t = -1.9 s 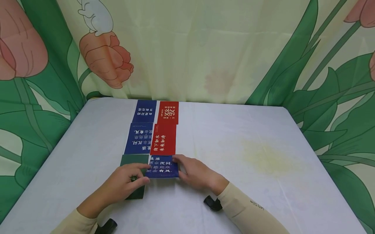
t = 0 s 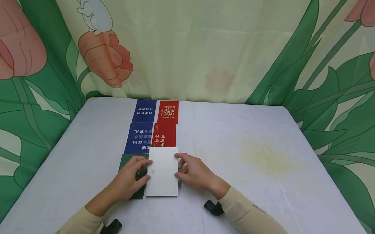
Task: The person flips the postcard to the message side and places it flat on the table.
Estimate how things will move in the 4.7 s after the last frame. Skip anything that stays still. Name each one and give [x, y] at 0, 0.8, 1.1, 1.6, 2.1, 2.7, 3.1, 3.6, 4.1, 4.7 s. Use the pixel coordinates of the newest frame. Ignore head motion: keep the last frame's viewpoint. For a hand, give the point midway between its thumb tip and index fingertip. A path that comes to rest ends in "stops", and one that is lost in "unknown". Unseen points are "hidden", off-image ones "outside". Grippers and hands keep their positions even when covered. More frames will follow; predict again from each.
left hand: [152, 171] [153, 174] [153, 175] [152, 176] [153, 176] [153, 176] [153, 176] [153, 159] [156, 150] [157, 152]
right hand: [176, 166] [178, 168] [178, 169] [177, 170] [176, 171] [177, 169] [177, 170] [182, 150] [181, 139] [177, 139]

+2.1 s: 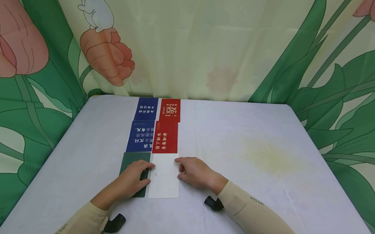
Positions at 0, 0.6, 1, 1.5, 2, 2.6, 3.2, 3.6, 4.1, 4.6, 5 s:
left hand: [155, 175] [155, 175] [155, 174] [154, 157] [158, 149] [159, 151] [159, 148] [158, 148] [159, 148] [159, 149] [158, 147]
right hand: [178, 169] [178, 168] [178, 168] [184, 149] [183, 138] [179, 138] [177, 141] [177, 144] stops

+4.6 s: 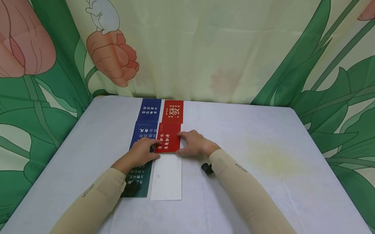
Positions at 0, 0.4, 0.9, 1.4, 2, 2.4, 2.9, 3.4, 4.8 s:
red postcard with two lines of text: [168, 138] [169, 138] [169, 135] [168, 130] [168, 132] [169, 131] [170, 133] [170, 135] [170, 139]
left hand: [162, 150] [160, 147] [159, 137] [159, 134] [159, 131] [159, 130] [162, 132] [162, 134] [162, 138]
right hand: [179, 144] [177, 144] [181, 140] [181, 134] [184, 129] [182, 129] [184, 130] [183, 133] [181, 137]

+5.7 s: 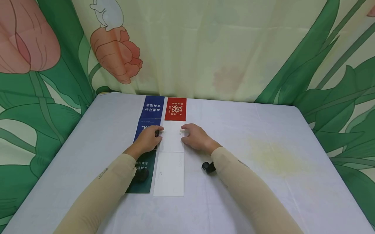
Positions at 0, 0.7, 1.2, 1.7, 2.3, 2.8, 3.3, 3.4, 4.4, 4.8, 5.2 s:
red postcard with large character: [176, 109] [176, 109] [175, 108] [175, 107] [174, 107] [175, 107] [175, 109] [175, 108] [173, 101] stops
left hand: [164, 134] [170, 114] [169, 113] [170, 113] [170, 114] [170, 115] [170, 117] [170, 116] [167, 104] [165, 96] [164, 94]
right hand: [184, 133] [191, 112] [185, 110] [183, 112] [183, 114] [183, 115] [183, 115] [184, 114] [184, 100] [185, 95] [189, 94]

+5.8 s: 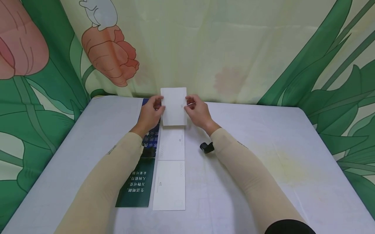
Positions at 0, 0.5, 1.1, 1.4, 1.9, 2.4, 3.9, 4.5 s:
left hand: [165, 101] [167, 104] [167, 105] [167, 106] [166, 108] [167, 109] [166, 113] [166, 113]
right hand: [187, 102] [188, 102] [188, 104] [187, 104] [186, 106] [185, 109] [185, 112] [185, 112]

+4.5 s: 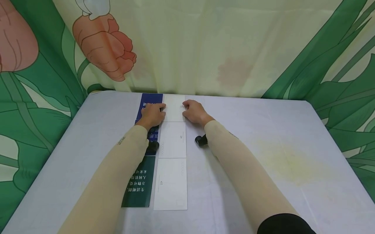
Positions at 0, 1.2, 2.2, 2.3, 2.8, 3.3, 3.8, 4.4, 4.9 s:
dark green postcard: [138, 181] [138, 181] [138, 181] [138, 181] [135, 181] [134, 180] [135, 173] [135, 171] [134, 169]
left hand: [166, 109] [147, 137] [128, 193] [128, 193] [128, 195] [126, 195] [124, 189] [114, 190] [115, 191]
right hand: [186, 108] [169, 123] [144, 180] [144, 183] [144, 188] [144, 188] [145, 179] [147, 174] [145, 172]

